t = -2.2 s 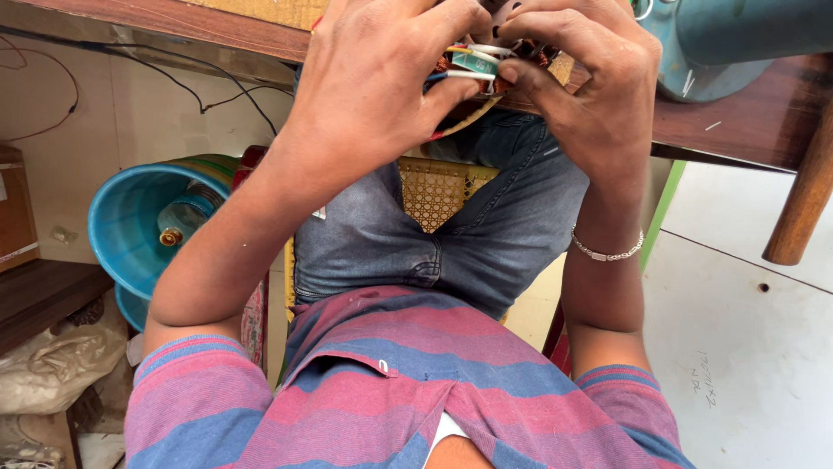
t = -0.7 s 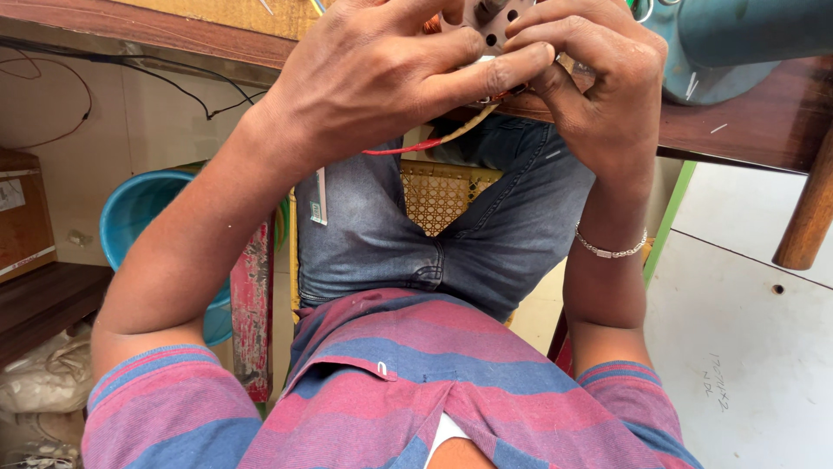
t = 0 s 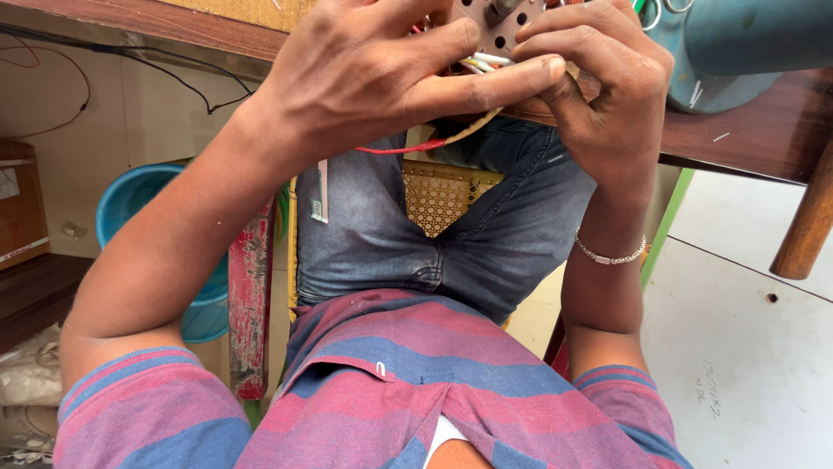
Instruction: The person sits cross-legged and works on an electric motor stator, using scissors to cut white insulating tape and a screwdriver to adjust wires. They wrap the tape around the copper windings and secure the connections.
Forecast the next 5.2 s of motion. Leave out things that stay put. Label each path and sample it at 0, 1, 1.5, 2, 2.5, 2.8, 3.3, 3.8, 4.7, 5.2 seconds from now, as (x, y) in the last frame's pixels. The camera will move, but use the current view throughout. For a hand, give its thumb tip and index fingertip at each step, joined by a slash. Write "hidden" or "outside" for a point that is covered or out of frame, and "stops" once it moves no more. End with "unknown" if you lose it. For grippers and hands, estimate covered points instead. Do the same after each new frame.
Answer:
copper-wound motor stator with lead wires: (498, 29) (505, 30) (508, 30) (514, 43) (506, 32) (506, 32) (505, 30) (497, 27) (494, 25) (489, 32)
left hand: (454, 69)/(533, 72) (458, 75)/(543, 35) (479, 72)/(550, 54) (484, 81)/(507, 31) (476, 79)/(483, 55) (471, 87)/(480, 71) (476, 82)/(476, 72) (470, 91)/(466, 70) (463, 79)/(460, 56) (463, 77)/(456, 63)
right hand: (535, 64)/(529, 53) (527, 65)/(535, 52) (537, 70)/(533, 54) (532, 73)/(532, 50) (527, 75)/(525, 51) (527, 80)/(522, 55) (523, 78)/(519, 61) (523, 78)/(518, 59) (505, 80)/(504, 52) (503, 89)/(501, 63)

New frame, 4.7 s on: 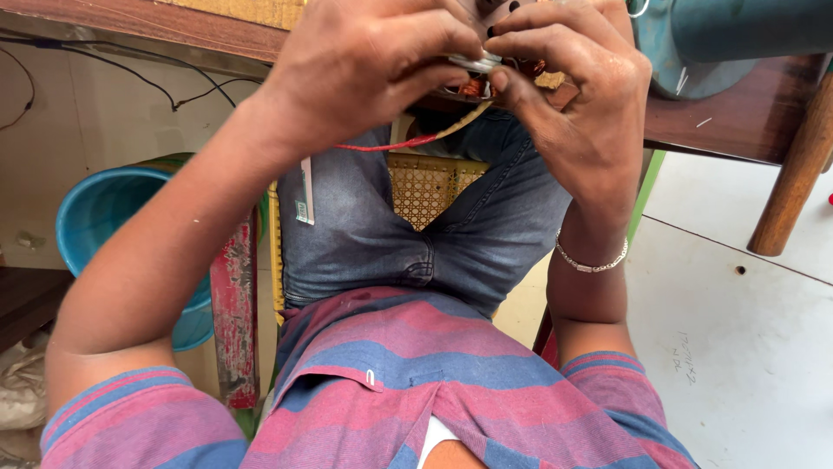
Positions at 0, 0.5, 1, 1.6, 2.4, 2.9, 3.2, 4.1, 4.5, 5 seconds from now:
copper-wound motor stator with lead wires: (492, 23) (486, 30) (486, 34) (490, 7) (436, 23) (465, 14) outside (452, 6) (486, 62) (477, 34)
white cable tie: hidden hidden hidden hidden hidden hidden hidden (750, 199) (572, 128) (475, 122)
left hand: (461, 79)/(457, 55) (458, 77)/(451, 62) (453, 87)/(452, 74) (456, 89)/(460, 74) (486, 84)/(473, 93) (512, 82)/(496, 88) (478, 70)/(468, 78) (452, 72)/(450, 58) (462, 70)/(466, 53) (472, 64)/(467, 53)
right hand: (502, 79)/(502, 51) (499, 89)/(498, 63) (504, 85)/(503, 62) (557, 64)/outside unknown

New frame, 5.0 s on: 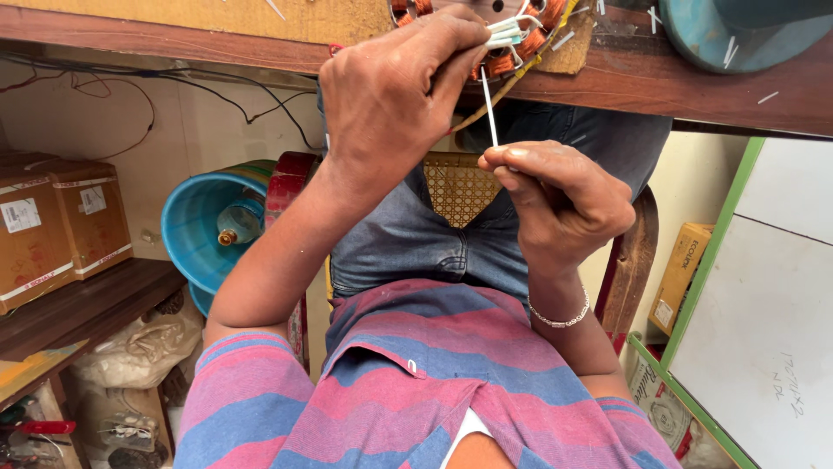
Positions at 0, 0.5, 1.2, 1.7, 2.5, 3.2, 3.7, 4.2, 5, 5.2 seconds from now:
copper-wound motor stator with lead wires: (487, 16) outside outside outside outside outside (506, 15) (506, 9) (502, 20) (501, 13)
white cable tie: (489, 107) (486, 98) (481, 74) (488, 71) (511, 21) (496, 17) (503, 21) (503, 29) (502, 42) (508, 26)
left hand: (483, 47)/(477, 36) (478, 45)/(469, 34) (486, 48)/(479, 31) (487, 50)/(484, 30) (495, 61)/(492, 39) (491, 59)/(475, 32) (482, 64)/(467, 52) (481, 67)/(459, 63) (472, 62)/(469, 49) (478, 64)/(473, 48)
right hand: (498, 157)/(513, 150) (492, 153)/(506, 145) (480, 128)/(490, 127) (468, 132)/(477, 124) (515, 53)/(524, 29) (501, 47)/(514, 21) (531, 44)/(532, 32) unknown

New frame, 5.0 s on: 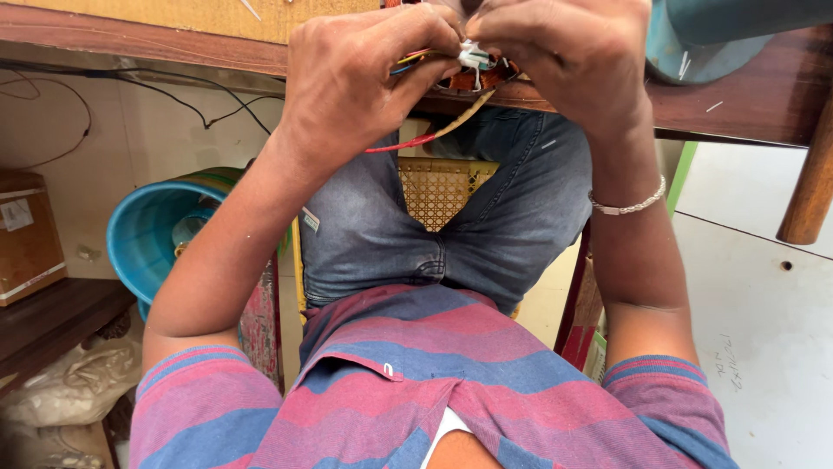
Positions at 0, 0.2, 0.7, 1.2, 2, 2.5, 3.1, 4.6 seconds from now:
copper-wound motor stator with lead wires: (469, 26) (467, 19) (470, 11) (467, 5) (471, 15) (472, 10) (470, 16) (451, 19)
white cable tie: (469, 47) (473, 33) (472, 36) (470, 33) (481, 27) stops
left hand: (442, 65)/(439, 53) (448, 67)/(442, 52) (452, 63)/(448, 51) (445, 66)/(438, 50) (439, 76)/(438, 27) (407, 86)/(401, 46) (428, 70)/(420, 55) (427, 90)/(465, 21)
right hand: (502, 36)/(494, 30) (515, 14)/(502, 17) (511, 39)/(504, 19) (483, 67)/(472, 42) outside (520, 20)/(527, 14) (524, 28)/(527, 22) (496, 74)/(509, 65)

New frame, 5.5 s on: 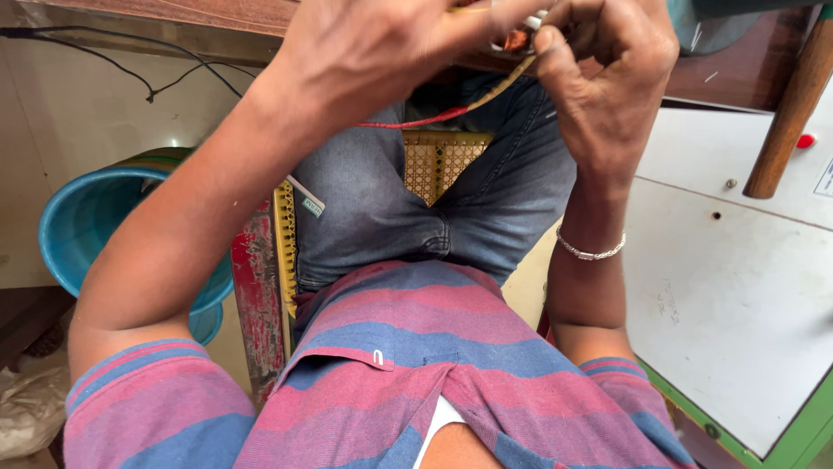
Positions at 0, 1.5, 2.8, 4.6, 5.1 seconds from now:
copper-wound motor stator with lead wires: (515, 18) outside outside (552, 41) (577, 56)
left hand: (458, 34)/(521, 7) (493, 44)/(497, 26) (543, 78)/(584, 40) (504, 43)/(536, 21) (525, 44)/(605, 35)
right hand: (546, 28)/(559, 30) (540, 51)/(561, 40) (629, 49)/(627, 36) unknown

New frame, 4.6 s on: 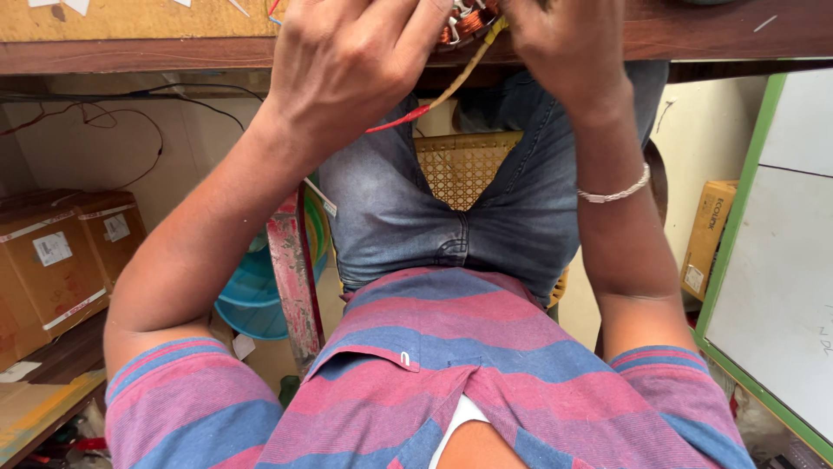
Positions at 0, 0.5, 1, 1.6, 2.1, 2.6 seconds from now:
copper-wound motor stator with lead wires: (461, 13) (473, 24) outside outside outside (442, 21)
left hand: (410, 24)/outside (419, 21)/outside (425, 29)/(491, 3) (396, 8)/outside (386, 12)/outside (393, 35)/(382, 21)

